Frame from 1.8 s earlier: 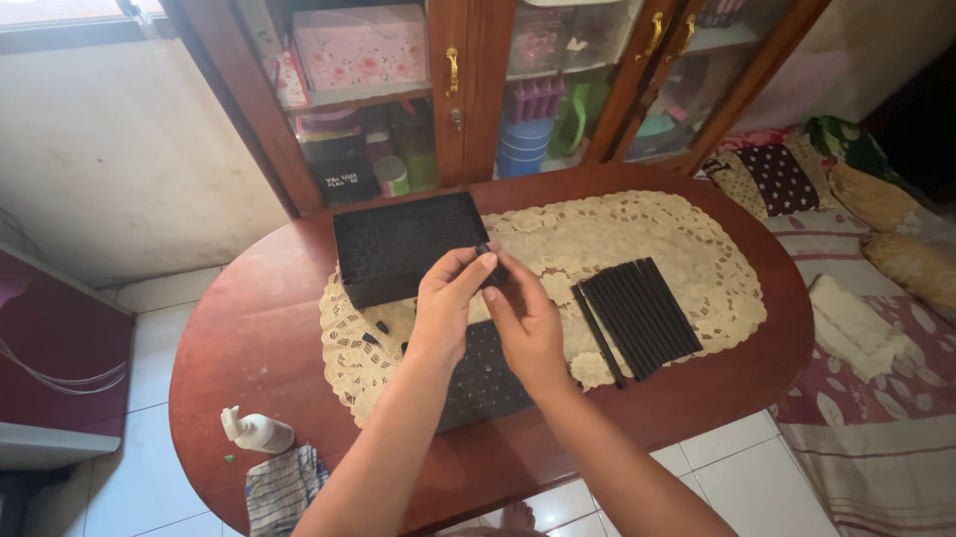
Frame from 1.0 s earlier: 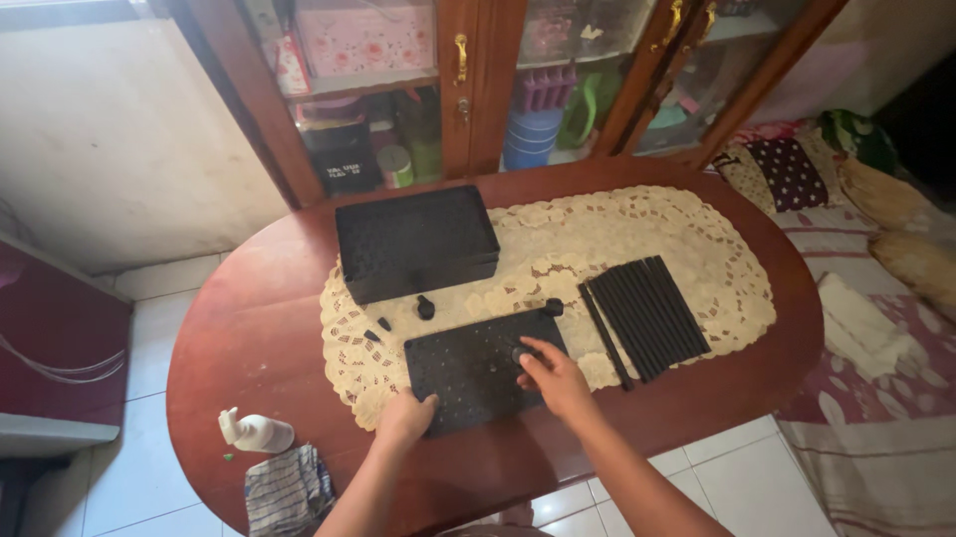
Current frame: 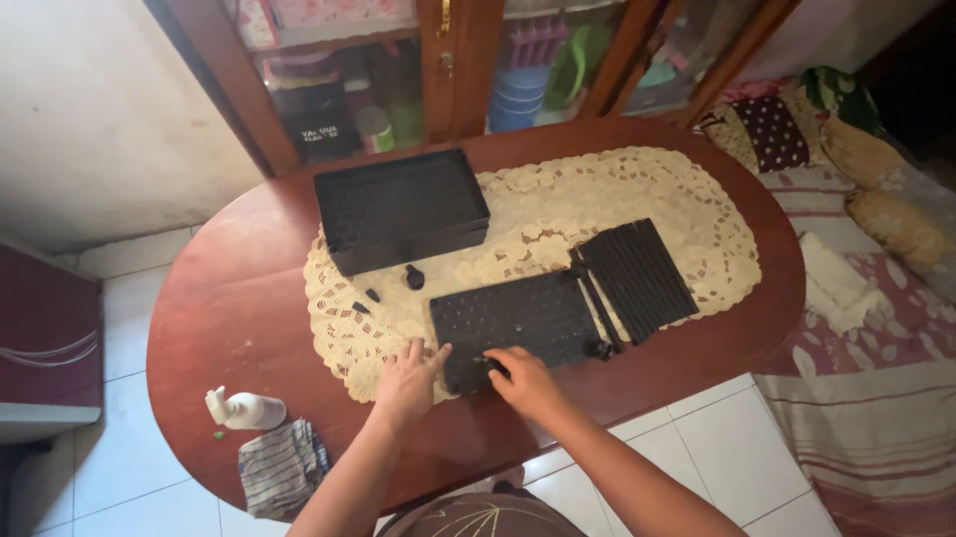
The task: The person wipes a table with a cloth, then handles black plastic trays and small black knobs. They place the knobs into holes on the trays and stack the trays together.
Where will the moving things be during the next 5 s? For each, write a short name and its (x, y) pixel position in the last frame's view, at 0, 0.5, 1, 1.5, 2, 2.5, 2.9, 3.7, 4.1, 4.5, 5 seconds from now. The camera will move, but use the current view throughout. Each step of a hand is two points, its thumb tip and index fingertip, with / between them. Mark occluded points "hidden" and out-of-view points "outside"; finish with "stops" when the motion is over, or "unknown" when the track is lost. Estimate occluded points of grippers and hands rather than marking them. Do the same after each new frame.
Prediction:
black caster wheel knob: (494, 365) (468, 390) (457, 390) (445, 381) (449, 384) (453, 386) (456, 388) (456, 376) stops
left hand: (424, 381)/(446, 346) (420, 400)/(448, 354) (419, 397)/(446, 353) (418, 398)/(445, 353) (422, 397)/(446, 352) (421, 401)/(445, 353) (422, 400)/(445, 350) (429, 398)/(446, 351) (424, 399)/(445, 349) stops
right hand: (493, 373)/(488, 352) (470, 401)/(461, 382) (464, 401)/(453, 390) (456, 393)/(449, 390) (455, 394)/(455, 391) (453, 398)/(454, 392) (458, 402)/(454, 379) (448, 391)/(444, 387) (444, 375)/(470, 363) (453, 390)/(448, 362) (446, 388)/(459, 375)

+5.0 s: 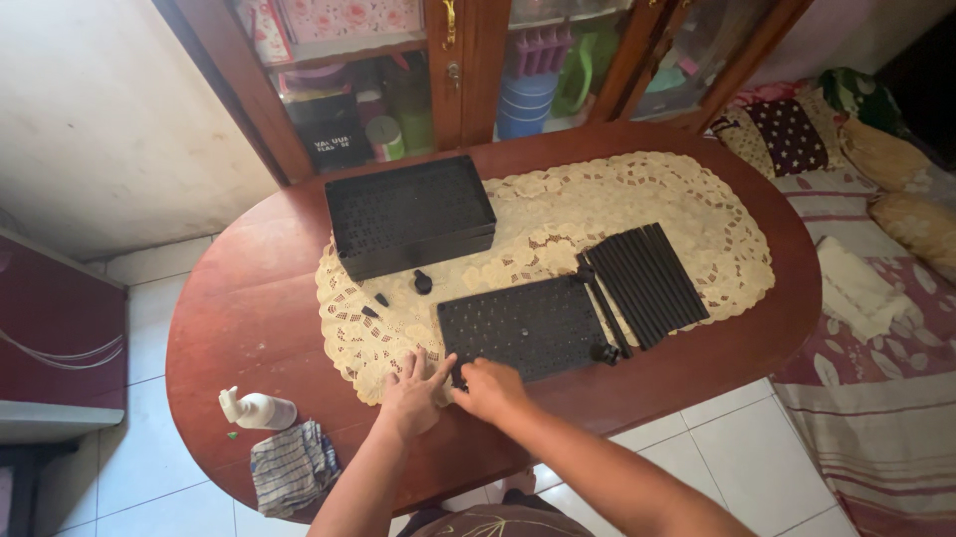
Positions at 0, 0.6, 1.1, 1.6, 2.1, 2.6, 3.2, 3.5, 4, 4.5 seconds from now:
black caster wheel knob: (423, 282) (423, 282) (423, 282) (423, 282) (423, 282) (423, 282) (423, 282) (425, 281) (427, 272) (447, 196)
left hand: (429, 407)/(453, 354) (433, 405)/(453, 354) (437, 402)/(452, 356) (435, 406)/(446, 361) (435, 408)/(450, 356) (435, 412)/(447, 361) (439, 408)/(453, 357) (450, 405)/(460, 360) (446, 375)/(445, 346) (425, 201)/(442, 189)
right hand: (454, 392)/(467, 380) (451, 403)/(450, 380) (447, 395)/(459, 383) (450, 401)/(447, 373) (453, 393)/(466, 376) (448, 356)/(472, 354) (428, 289)/(448, 281) (417, 290)/(438, 279) (419, 282)/(436, 273) (461, 213)/(459, 192)

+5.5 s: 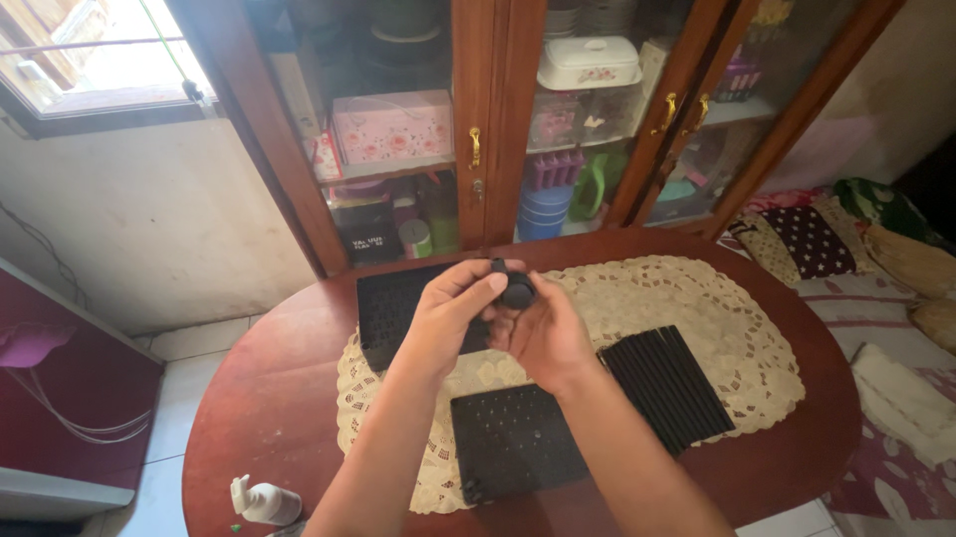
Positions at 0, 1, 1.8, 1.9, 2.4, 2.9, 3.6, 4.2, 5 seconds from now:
black caster wheel knob: (514, 289) (508, 283) (476, 394) (477, 400) hidden hidden hidden hidden hidden
left hand: (497, 280)/(511, 269) (492, 296)/(495, 280) (480, 465)/(475, 443) (491, 499)/(477, 461) (495, 530)/(478, 464) (495, 531)/(478, 467) stops
right hand: (539, 275)/(501, 285) (520, 297)/(517, 264) (478, 404)/(473, 379) (482, 414)/(474, 392) (469, 412)/(460, 396) (471, 406)/(463, 407) (463, 410)/(461, 408) (461, 411)/(460, 403) (450, 389)/(460, 393)

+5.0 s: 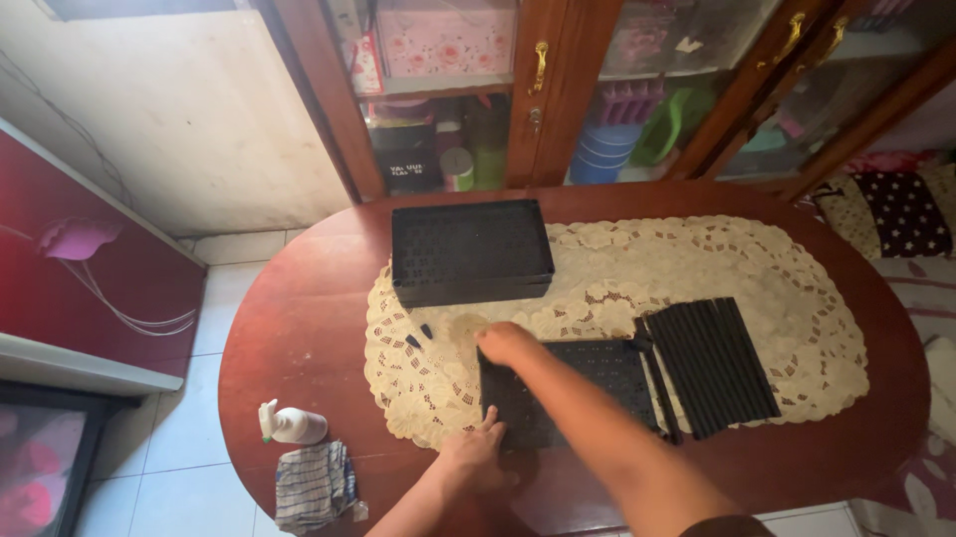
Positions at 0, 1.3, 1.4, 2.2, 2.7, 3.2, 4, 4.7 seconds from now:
black perforated plastic tray: (566, 394) (566, 394) (566, 394) (566, 394) (566, 394) (566, 394) (558, 395) (557, 375)
left hand: (509, 485)/(499, 423) (510, 483)/(498, 421) (512, 484)/(499, 420) (512, 484)/(499, 426) (513, 485)/(498, 426) (514, 483)/(498, 421) (460, 366)/(474, 369) (456, 345)/(475, 343)
right hand: (476, 334)/(487, 338) (479, 363)/(473, 359) (477, 363)/(474, 360) (473, 339)/(485, 327) (490, 348)/(486, 347) (480, 348)/(487, 340) (634, 359)/(640, 371) (660, 343)/(660, 355)

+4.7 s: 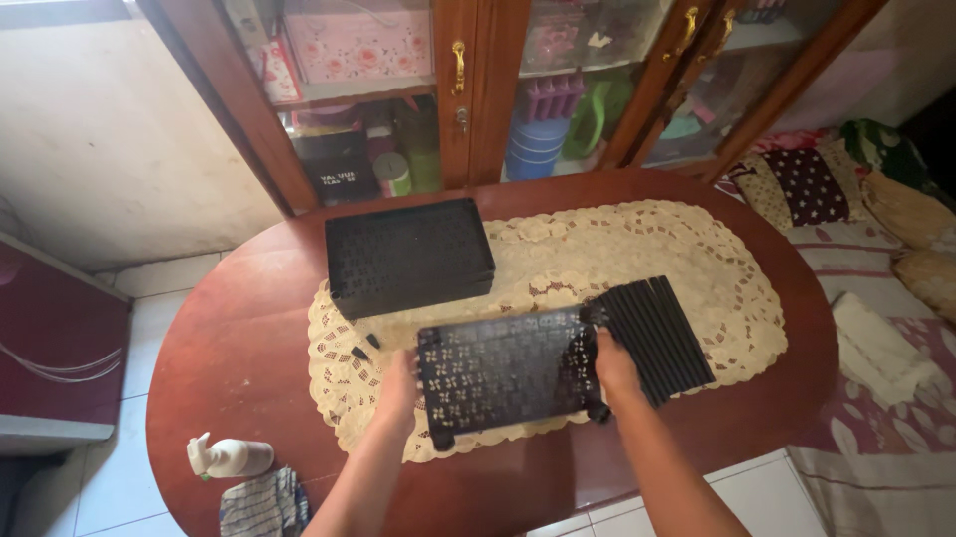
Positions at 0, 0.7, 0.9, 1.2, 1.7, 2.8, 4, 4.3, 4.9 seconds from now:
black perforated plastic tray: (508, 371) (482, 277) (484, 268) (467, 261) (452, 261) (457, 214) (438, 187) (443, 186) (486, 202)
black caster wheel knob: (429, 340) (369, 313) (369, 312) (357, 326) (311, 295) hidden hidden hidden hidden
left hand: (405, 352)/(425, 349) (338, 279)/(352, 282) (335, 267)/(349, 265) (342, 261)/(343, 251) (298, 228)/(323, 219) (285, 221)/(309, 203) (275, 228)/(296, 211) (273, 214)/(292, 197) (341, 208)/(350, 195)
right hand: (603, 331)/(605, 343) (644, 268)/(599, 250) (643, 265)/(609, 244) (582, 292)/(610, 221) (567, 332)/(597, 225) (624, 231)/(617, 204) (660, 174)/(597, 177) (662, 191)/(643, 174) (438, 259)/(440, 199)

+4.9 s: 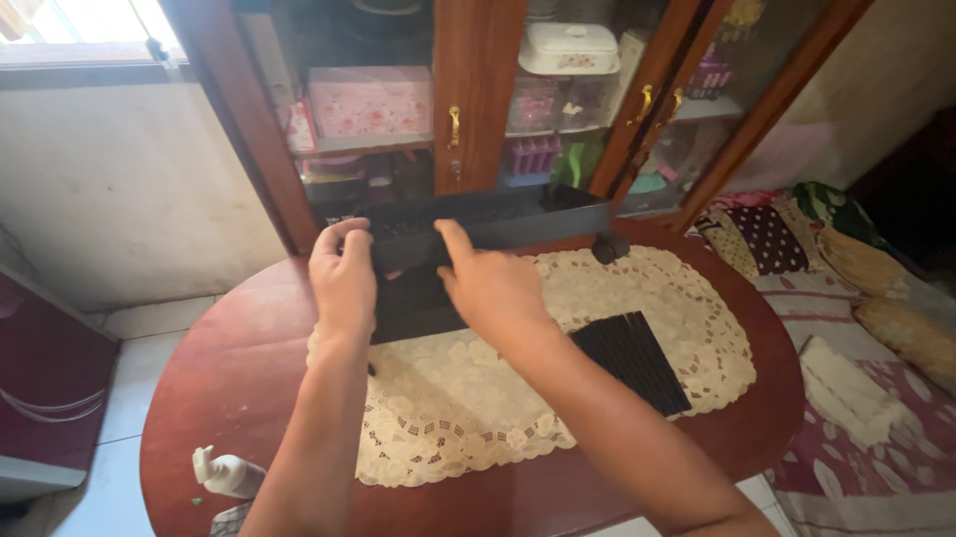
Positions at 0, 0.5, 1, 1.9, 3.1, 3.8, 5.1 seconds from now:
black perforated plastic tray: (481, 227) (485, 215) (443, 225) (451, 202) (428, 209) (423, 217) (432, 244)
black caster wheel knob: hidden (380, 262) (471, 267) (478, 257) (483, 248) (478, 239) (380, 292)
left hand: (360, 232)/(367, 223) (347, 206)/(366, 208) (383, 187)/(377, 230) (419, 180)/(404, 226) (394, 180)/(386, 228) (390, 184)/(384, 231) (327, 177)/(369, 211)
right hand: (442, 272)/(445, 223) (478, 241)/(486, 206) (506, 244)/(509, 186) (506, 242)/(496, 238) (487, 244)/(491, 216) (492, 225)/(468, 238) (500, 263)/(500, 225)

